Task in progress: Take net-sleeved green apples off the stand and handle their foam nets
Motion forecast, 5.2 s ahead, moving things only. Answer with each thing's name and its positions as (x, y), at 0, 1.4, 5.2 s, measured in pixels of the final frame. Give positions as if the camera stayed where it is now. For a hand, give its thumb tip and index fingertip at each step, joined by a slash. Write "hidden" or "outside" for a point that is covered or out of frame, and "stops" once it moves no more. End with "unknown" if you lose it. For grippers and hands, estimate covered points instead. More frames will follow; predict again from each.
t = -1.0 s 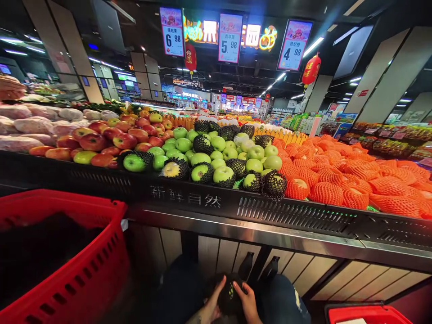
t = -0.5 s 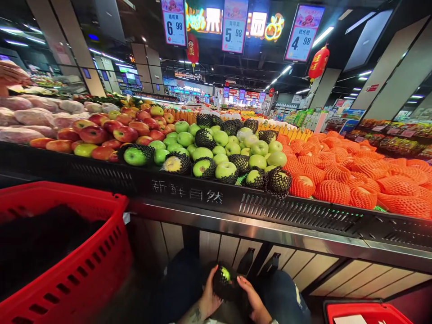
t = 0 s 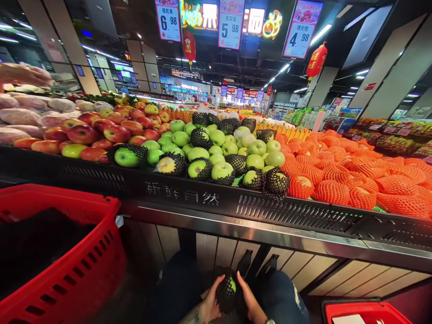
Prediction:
green apple in black foam net: (227, 292) (227, 289) (229, 148)
left hand: (224, 275)/(234, 290) (223, 276)/(221, 279) (282, 169)/(270, 155)

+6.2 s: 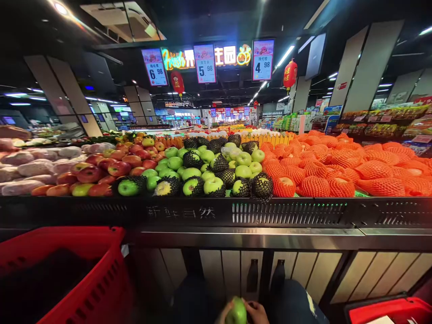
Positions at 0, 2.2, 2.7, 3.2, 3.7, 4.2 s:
green apple: (236, 312) hidden (226, 302) (218, 298) (220, 299) (232, 308)
black foam net: hidden hidden (246, 301) (239, 295) (241, 307) (247, 312)
right hand: (240, 299)/(244, 307) (252, 285)/(253, 287) (251, 286)/(249, 296) (248, 294)/(246, 285) (246, 292)/(248, 301) (243, 290)/(248, 304)

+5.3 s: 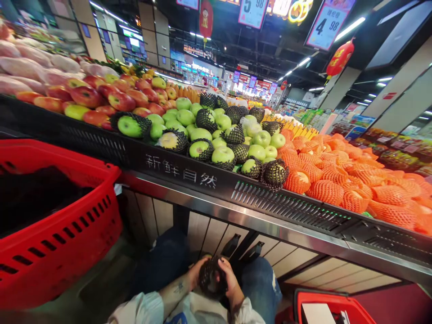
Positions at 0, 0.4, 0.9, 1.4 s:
green apple: (211, 277) (212, 271) (209, 268) (208, 270)
black foam net: (212, 276) (210, 272) (206, 269) (206, 272)
right hand: (220, 260)/(219, 260) (219, 258)/(219, 260) (217, 259)/(218, 260) (209, 287)/(210, 257)

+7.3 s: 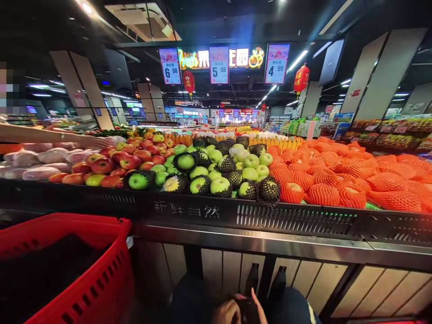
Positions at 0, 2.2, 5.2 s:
left hand: (234, 315)/(236, 318) (230, 296)/(234, 294) (257, 141)/(256, 141)

